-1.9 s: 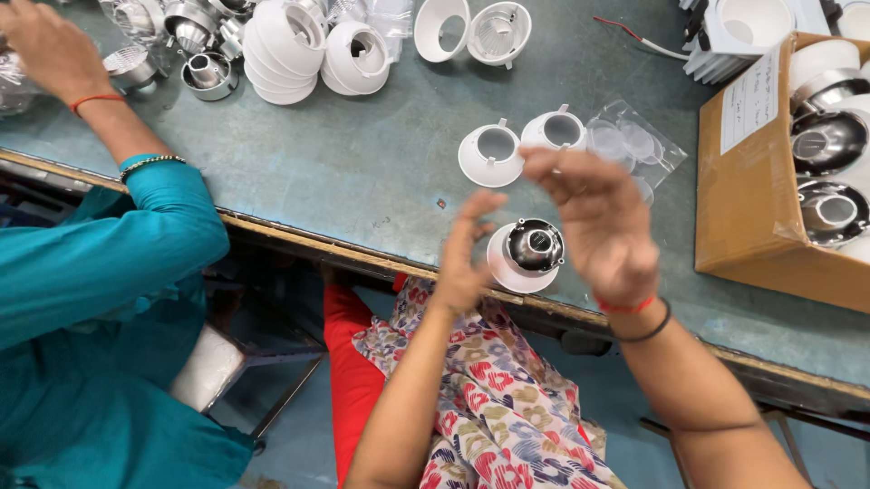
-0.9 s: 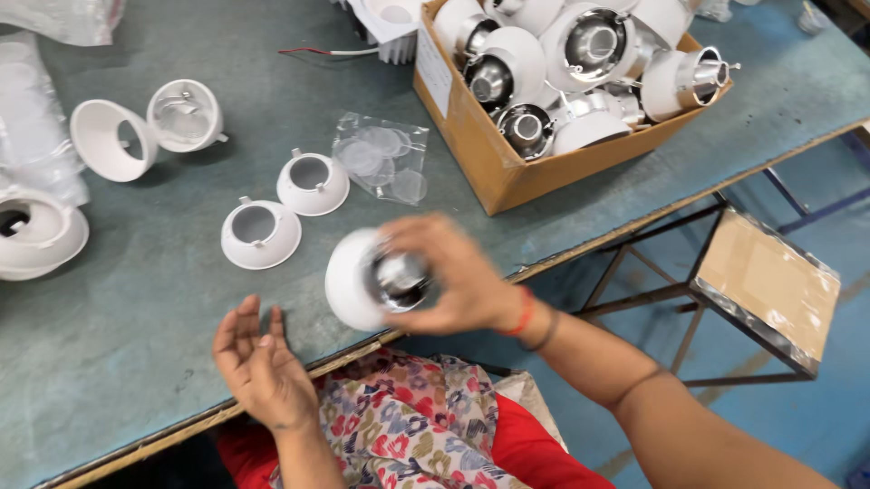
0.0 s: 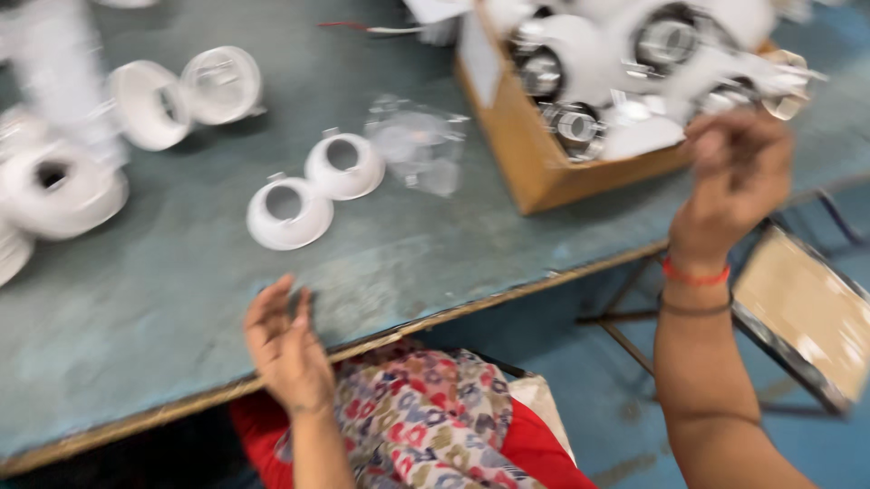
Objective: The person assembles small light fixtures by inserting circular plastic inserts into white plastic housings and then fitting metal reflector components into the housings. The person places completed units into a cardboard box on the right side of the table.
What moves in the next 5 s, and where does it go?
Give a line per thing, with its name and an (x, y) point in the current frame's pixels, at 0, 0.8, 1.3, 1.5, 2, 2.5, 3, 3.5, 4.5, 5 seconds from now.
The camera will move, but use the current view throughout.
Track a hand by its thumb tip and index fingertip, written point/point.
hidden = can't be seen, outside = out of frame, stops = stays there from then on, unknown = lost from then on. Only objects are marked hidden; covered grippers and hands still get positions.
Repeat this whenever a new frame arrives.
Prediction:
white plastic housing with insert: (288, 212) (288, 212) (288, 212) (295, 226) (310, 280) (310, 280) (302, 276) (299, 289) (299, 289) (312, 288)
chrome metal reflector: hidden hidden hidden hidden hidden hidden outside (287, 259) (423, 278) (422, 274)
chrome metal reflector: hidden hidden hidden hidden hidden hidden hidden (269, 258) (197, 288) (177, 295)
left hand: (299, 319)/(269, 291) (204, 212)/(148, 200) (220, 206)/(177, 188) (279, 213)/(249, 194) (295, 262)/(271, 248) outside outside (300, 263)/(253, 239) (156, 298)/(127, 289) (365, 303)/(287, 235)
right hand: (700, 139)/(707, 133) (332, 247)/(308, 201) (329, 254)/(303, 210) (323, 248)/(313, 217) (334, 276)/(335, 257) (340, 272)/(338, 255) (350, 279)/(344, 259) (346, 307)/(330, 228) (428, 316)/(423, 242) (430, 305)/(404, 244)

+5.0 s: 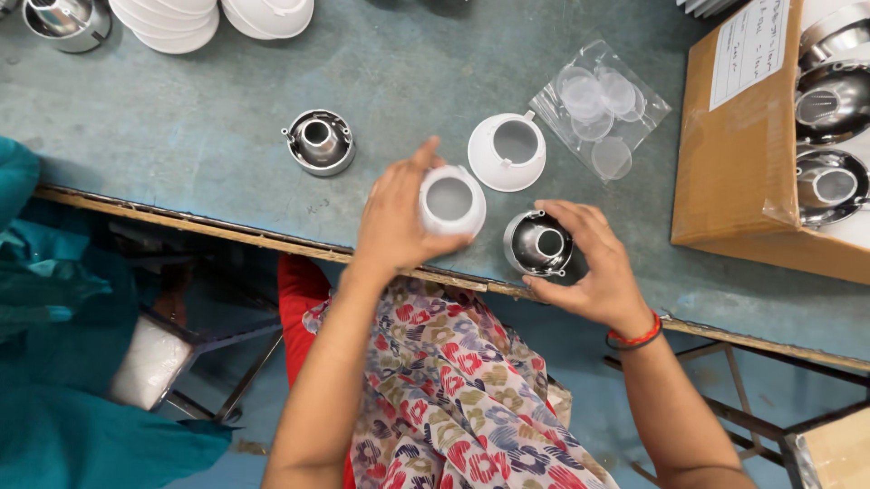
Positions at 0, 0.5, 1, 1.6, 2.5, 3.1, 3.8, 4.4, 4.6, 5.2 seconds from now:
white plastic housing with insert: (451, 204) (454, 265) (452, 266) (457, 264) (463, 264) (454, 254) outside outside hidden hidden
white plastic housing with insert: (507, 151) (507, 151) (507, 151) (507, 151) (507, 151) (507, 151) (507, 151) (507, 151) (507, 151) (463, 189)
chrome metal reflector: (540, 244) (482, 261) (477, 255) (481, 255) (486, 255) (471, 256) outside outside hidden hidden
left hand: (466, 240)/(434, 137) (468, 303)/(466, 180) (462, 302)/(461, 182) (506, 297)/(481, 204) (497, 290)/(486, 217) (467, 327)/(452, 192) (378, 214)/(391, 184) (387, 215)/(397, 191) (416, 220)/(417, 199) (360, 176)/(257, 126)
right hand: (528, 277)/(542, 206) (491, 297)/(468, 227) (480, 295)/(466, 222) (499, 316)/(482, 212) (766, 240)/(644, 85) (443, 300)/(456, 227) outside outside outside (448, 208)/(450, 166)

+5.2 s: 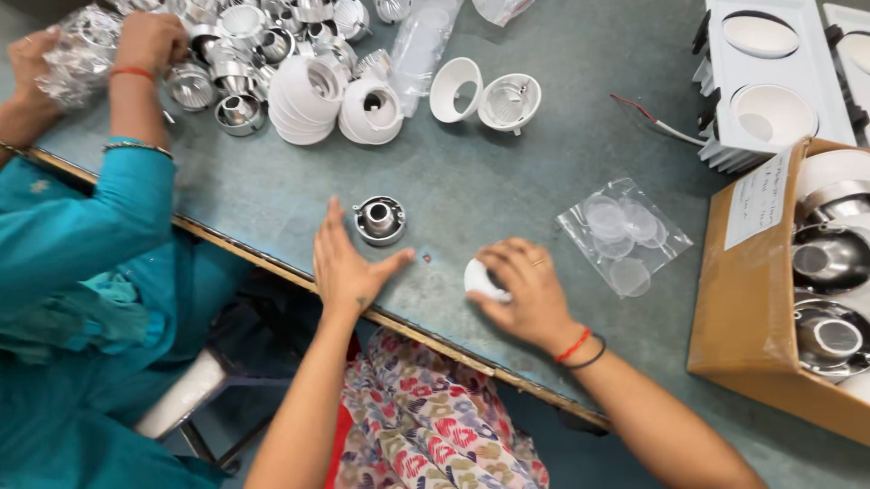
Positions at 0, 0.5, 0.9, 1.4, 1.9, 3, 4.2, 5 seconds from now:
white plastic housing with insert: (489, 280) (500, 290) (490, 304) (496, 289) (486, 307) (486, 305) (475, 304) hidden
chrome metal reflector: (379, 219) (464, 262) (504, 294) (537, 252) (502, 299) (501, 297) (494, 297) hidden
left hand: (406, 253)/(337, 201) (480, 293)/(435, 217) (501, 326)/(492, 241) (522, 325)/(471, 234) (499, 350)/(498, 234) (519, 336)/(508, 272) (419, 247)/(440, 223) (417, 251)/(446, 238)
right hand: (473, 294)/(481, 257) (475, 316)/(507, 249) (478, 327)/(507, 250) (529, 290)/(543, 217) (512, 339)/(497, 269) (586, 262)/(526, 185) (452, 316)/(463, 258) unknown

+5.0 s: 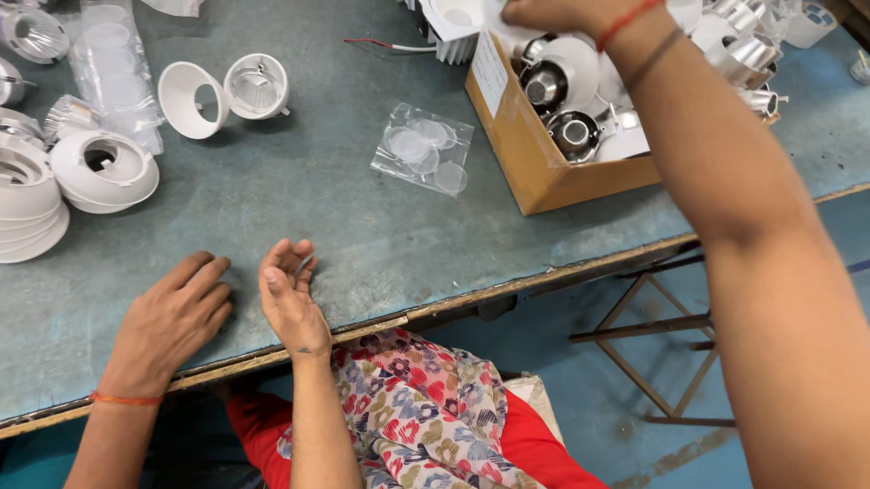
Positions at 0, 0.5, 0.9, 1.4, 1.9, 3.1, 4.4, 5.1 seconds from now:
left hand: (269, 273)/(288, 244) (277, 266)/(295, 238) (296, 250)/(314, 225) (398, 285)/(383, 292) (460, 393)/(452, 360) (463, 383)/(445, 347) (465, 378)/(445, 340) (445, 376)/(431, 355)

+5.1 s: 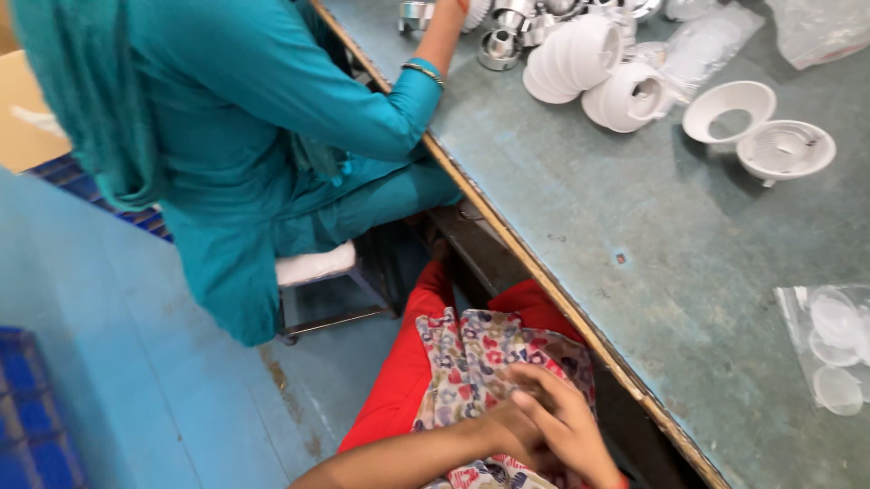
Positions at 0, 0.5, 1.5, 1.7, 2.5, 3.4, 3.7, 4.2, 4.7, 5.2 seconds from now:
white plastic housing: (636, 95) (636, 95) (636, 92) (636, 93) (661, 185) (631, 202) (642, 208) (633, 193) stops
white plastic housing: hidden hidden hidden hidden (680, 200) (670, 257) stops
white plastic housing: (786, 151) (786, 151) (786, 151) (786, 151) (786, 151) (786, 151) (786, 151) (773, 149) (759, 152) (770, 149)
ribbed chrome reflector: (783, 151) (783, 151) (783, 151) (783, 151) (783, 151) (783, 151) (783, 151) (783, 151) (755, 153) (737, 154)
left hand: (563, 461)/(575, 435) (581, 242)/(574, 207) (615, 137)/(633, 71) (614, 132)/(629, 71) (631, 232)/(629, 181) (622, 235)/(592, 209) (633, 228)/(615, 203) (719, 181)/(711, 126) (680, 183)/(687, 121) (703, 171)/(743, 125)
right hand: (519, 399)/(511, 371) (660, 261)/(662, 258) (647, 259)/(651, 254) (648, 259)/(651, 256) (672, 247)/(693, 227) (677, 251)/(689, 245) (727, 210)/(738, 211) (779, 156)/(821, 169) (760, 170)/(778, 178) (731, 161)/(750, 178)

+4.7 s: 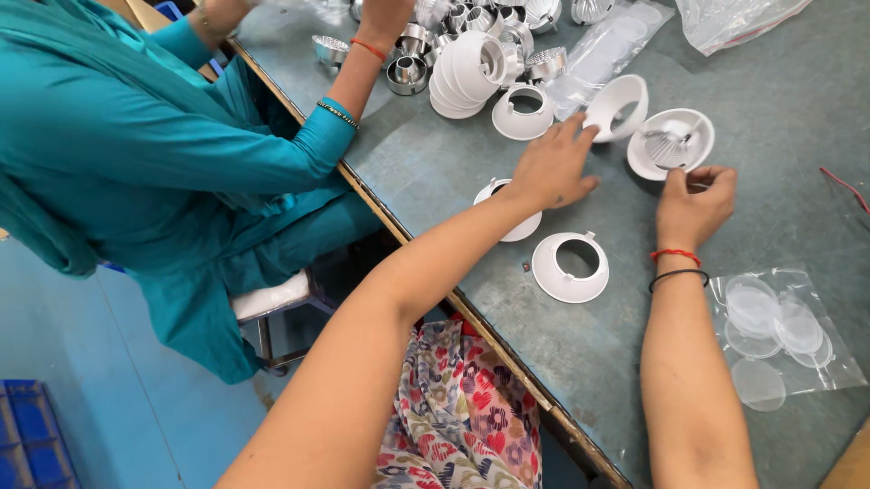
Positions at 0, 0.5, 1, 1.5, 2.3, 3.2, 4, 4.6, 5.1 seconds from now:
white plastic housing: (506, 209) (506, 209) (506, 209) (506, 209) (506, 209) (511, 222) (545, 227) (535, 227) (535, 227)
white plastic housing: (616, 109) (606, 109) (596, 107) (555, 185) stops
white plastic housing: (670, 144) (673, 139) (693, 127) (733, 193) (738, 235) (655, 246) (671, 242) (662, 243) (658, 240)
ribbed chrome reflector: (666, 145) (643, 149) (593, 127) stops
left hand: (601, 183)/(598, 121) (622, 169)/(651, 118) (588, 101)/(594, 77) (527, 172)/(536, 160) (668, 180)/(668, 169) (566, 209)/(560, 169) (585, 212)/(579, 181) (593, 201)/(606, 163) (590, 183)/(609, 152)
right hand: (679, 161)/(698, 167) (643, 155)/(665, 171) (654, 154)/(679, 162) (674, 206)/(696, 218) (707, 235)/(722, 243) (634, 248)/(666, 240) (647, 256)/(663, 247) (638, 252)/(662, 243) (634, 263)/(657, 253)

